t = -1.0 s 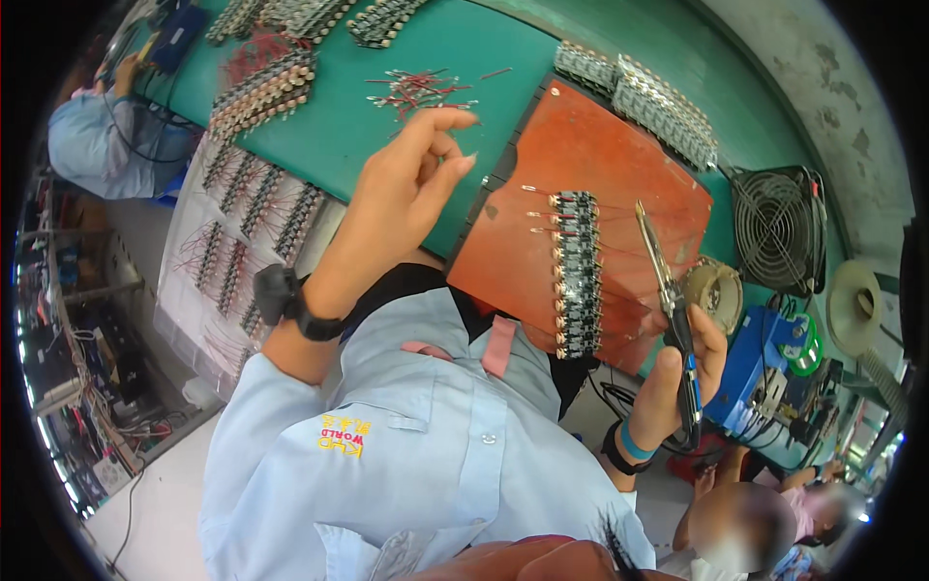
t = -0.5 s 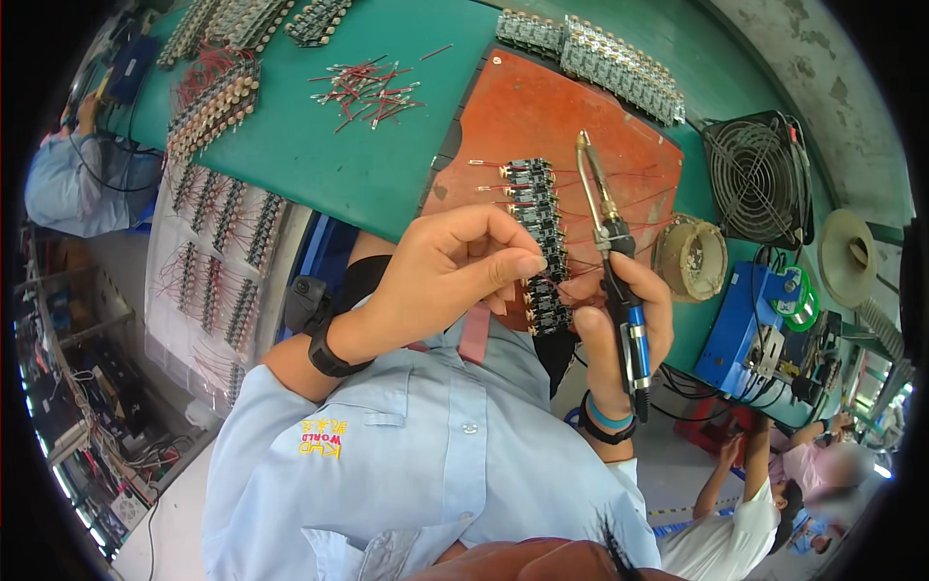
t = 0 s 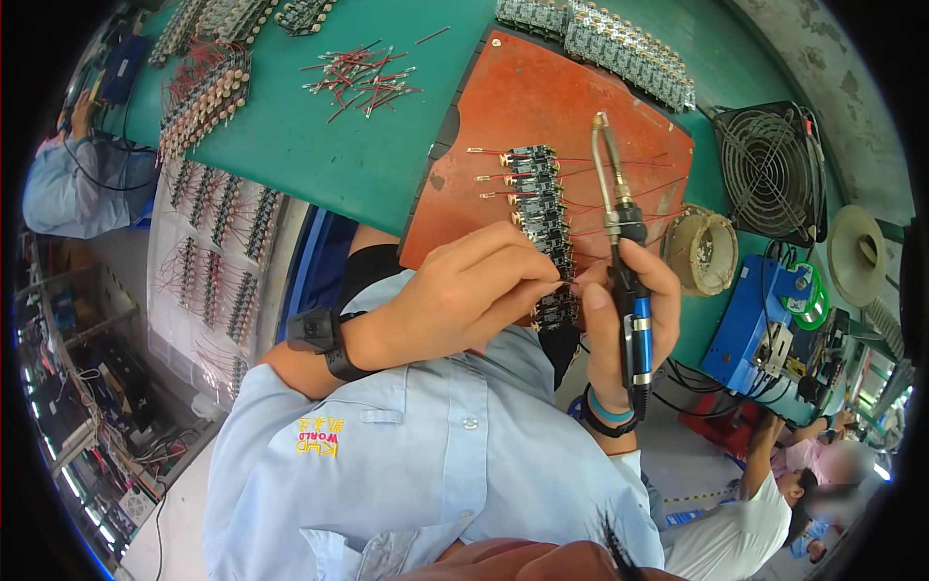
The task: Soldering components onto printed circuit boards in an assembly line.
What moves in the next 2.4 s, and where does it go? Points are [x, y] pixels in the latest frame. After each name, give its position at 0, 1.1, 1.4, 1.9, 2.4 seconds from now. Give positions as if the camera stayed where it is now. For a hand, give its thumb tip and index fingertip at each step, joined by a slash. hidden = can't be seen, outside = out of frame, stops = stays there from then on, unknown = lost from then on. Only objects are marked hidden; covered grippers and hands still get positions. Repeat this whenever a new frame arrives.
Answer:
black and blue soldering iron: [629, 264] [669, 290] [634, 314] [625, 313] [656, 308]
left hand: [542, 289]/[550, 275] [507, 227]/[513, 217] [509, 222]/[514, 213] stops
right hand: [589, 289]/[617, 248] [661, 342]/[684, 281] [620, 368]/[660, 309] [605, 355]/[642, 301] [638, 364]/[679, 306]

